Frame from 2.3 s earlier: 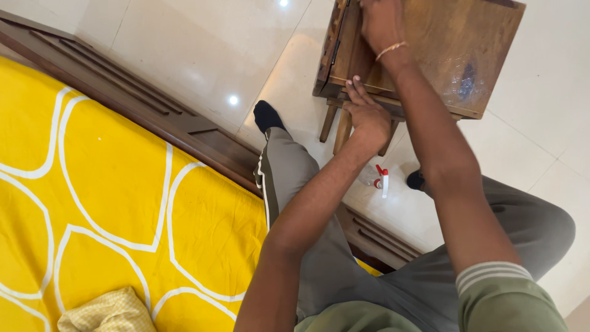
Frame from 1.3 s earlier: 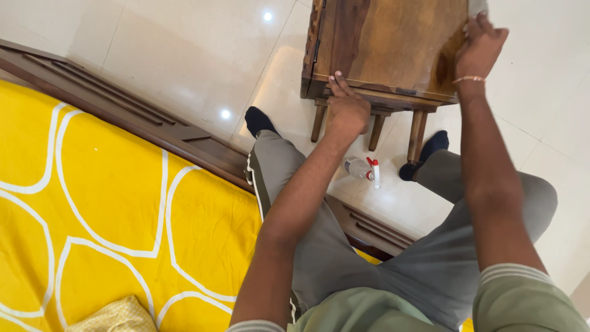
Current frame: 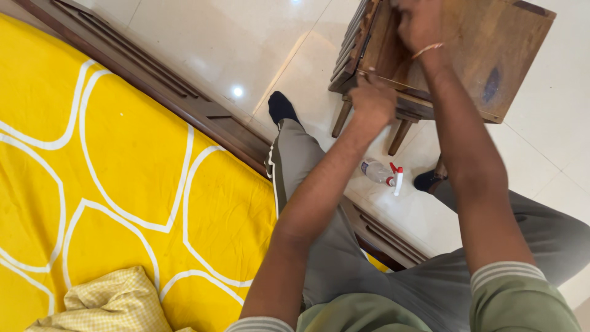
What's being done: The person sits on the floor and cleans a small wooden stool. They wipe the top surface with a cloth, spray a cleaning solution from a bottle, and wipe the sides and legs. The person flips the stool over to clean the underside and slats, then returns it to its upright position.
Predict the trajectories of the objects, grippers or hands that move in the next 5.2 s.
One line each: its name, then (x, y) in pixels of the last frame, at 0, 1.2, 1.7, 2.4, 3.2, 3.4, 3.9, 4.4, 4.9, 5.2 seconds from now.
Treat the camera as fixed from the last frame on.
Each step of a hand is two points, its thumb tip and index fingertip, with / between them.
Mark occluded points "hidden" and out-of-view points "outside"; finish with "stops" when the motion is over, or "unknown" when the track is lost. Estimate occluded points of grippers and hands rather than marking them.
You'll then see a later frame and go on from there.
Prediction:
small wooden stool with slatted front: (447, 57) (442, 64) (434, 69) stops
grey cleaning cloth: hidden (448, 93) (409, 80) (500, 109) (451, 66) (526, 91) (504, 107) (397, 89) (207, 161) (193, 171)
left hand: (385, 110)/(381, 88) (369, 116)/(366, 94) (370, 115)/(369, 88) (372, 117)/(366, 97) (370, 114)/(367, 94) (372, 115)/(367, 94) (415, 114)/(414, 77) (382, 109)/(374, 78) (199, 178)/(183, 164) (188, 189)/(170, 181)

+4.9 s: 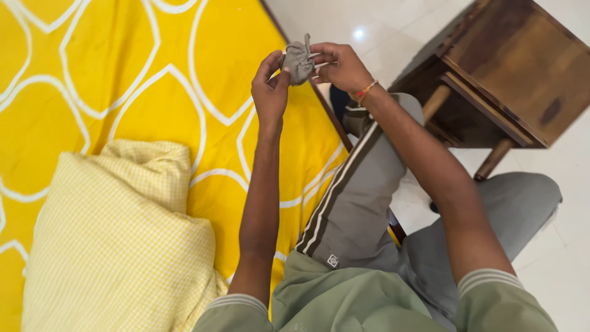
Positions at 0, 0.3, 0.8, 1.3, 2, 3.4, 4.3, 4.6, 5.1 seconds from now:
small wooden stool with slatted front: (493, 81) (493, 81) (493, 81) (506, 74) (512, 72) (505, 61) (501, 64) (496, 65) (502, 65)
grey cleaning cloth: (298, 62) (270, 75) (290, 51) stops
left hand: (287, 69)/(280, 53) (264, 84)/(253, 70) (377, 67)/(378, 47) (447, 101)/(428, 91) (438, 102)/(431, 98) (477, 106)/(458, 102) (507, 111)/(493, 102) (506, 109)/(495, 104) (513, 116)/(499, 116)
right hand: (321, 71)/(309, 51) (294, 84)/(284, 62) (470, 50)/(472, 30) (496, 145)/(544, 139) (493, 137)/(553, 137) (503, 135)/(551, 139) (508, 138)/(549, 143) (502, 136)/(546, 139) (518, 131)/(547, 133)

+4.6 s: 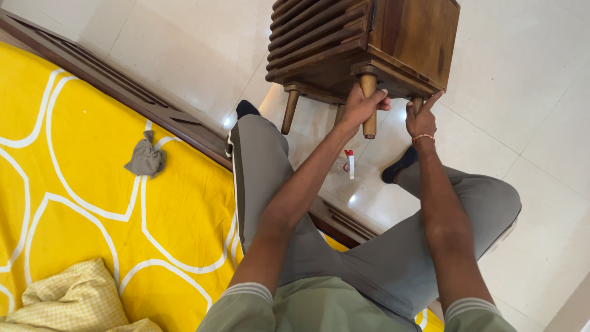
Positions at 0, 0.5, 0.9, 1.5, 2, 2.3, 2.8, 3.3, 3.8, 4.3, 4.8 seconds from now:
small wooden stool with slatted front: (364, 46) (369, 44) (370, 46) (379, 56) (389, 59) (391, 59) (389, 59) (378, 62) (377, 66) (378, 73) (386, 65)
left hand: (384, 89)/(376, 87) (396, 90)/(388, 93) (401, 87)/(398, 87) (317, 118)/(312, 123) (325, 118)/(319, 121) (324, 119)/(317, 121) (318, 118)/(312, 119) (305, 120)/(298, 120) (306, 122)/(299, 121) (309, 125)/(300, 109) (338, 155)/(336, 149)
right hand: (410, 101)/(447, 86) (416, 94)/(443, 81) (397, 85)/(417, 74) (411, 98)/(439, 87) (436, 102)/(449, 95) (437, 101)/(445, 98) (427, 108)/(433, 105) (406, 115)/(405, 117) (402, 116)/(400, 119) (392, 128)/(409, 125) (339, 162)/(353, 150)

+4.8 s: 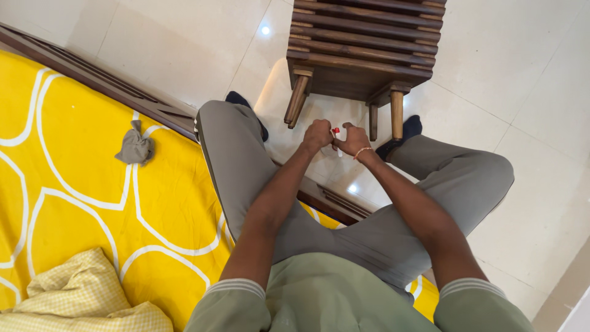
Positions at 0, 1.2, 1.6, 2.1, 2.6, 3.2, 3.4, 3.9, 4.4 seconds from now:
clear spray bottle with red and white trigger: (336, 141) (354, 100) (349, 94) (354, 112) (363, 116) (369, 94) (364, 92) (343, 95) (342, 90)
left hand: (331, 135)/(329, 130) (374, 113)/(368, 95) (368, 113)/(363, 95) (373, 124)/(376, 105) (378, 122)/(391, 111) (388, 98)/(389, 75) (379, 96)/(376, 75) (359, 96)/(353, 75) (347, 109)/(343, 95)
right hand: (332, 141)/(345, 129) (357, 77)/(355, 71) (344, 72)/(344, 76) (365, 75)/(367, 81) (393, 75)/(392, 83) (376, 45)/(377, 53) (358, 51)/(362, 55) (333, 53)/(338, 55) (340, 96)/(342, 73)

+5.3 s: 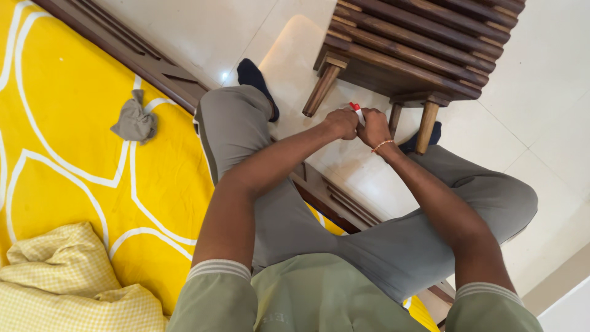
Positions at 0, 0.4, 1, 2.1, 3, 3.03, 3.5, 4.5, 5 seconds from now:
small wooden stool with slatted front: (417, 51) (417, 51) (417, 51) (419, 34) (412, 41) (413, 41) (410, 45) stops
grey cleaning cloth: (135, 121) (135, 121) (150, 118) (484, 21) (390, 39) (402, 41) (393, 35) (414, 61) (366, 39)
clear spray bottle with red and white trigger: (356, 116) (340, 104) stops
left hand: (351, 134)/(350, 125) (358, 113)/(354, 99) (152, 119)/(123, 106) (337, 28)/(333, 19) (332, 27)/(327, 17) (332, 27)/(326, 17) (329, 35)/(327, 25) stops
right hand: (357, 124)/(360, 118) (358, 114)/(363, 97) (184, 104)/(180, 94) (476, 43)/(482, 24) (402, 56)/(397, 52) (412, 59)/(408, 54) (400, 63)/(395, 47) (420, 89)/(420, 70) (383, 60)/(375, 43)

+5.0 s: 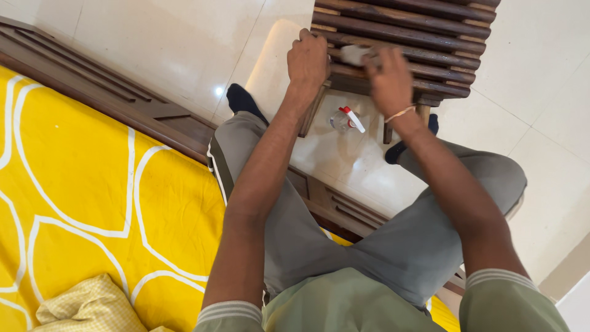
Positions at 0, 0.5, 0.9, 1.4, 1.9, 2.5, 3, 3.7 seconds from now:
small wooden stool with slatted front: (398, 51) (400, 46) (400, 43) (397, 42) (392, 42) (392, 35) (385, 37) (394, 39)
grey cleaning cloth: (358, 55) (484, 44) (398, 28) (455, 23) (359, 29) (458, 24) (393, 12) (496, 17)
right hand: (377, 72)/(367, 57) (479, 77)/(480, 60) (398, 64)/(389, 40) (455, 45)/(461, 24) (350, 57)/(344, 26) (463, 43)/(456, 21) (399, 20)/(393, 3) (503, 22)/(492, 11)

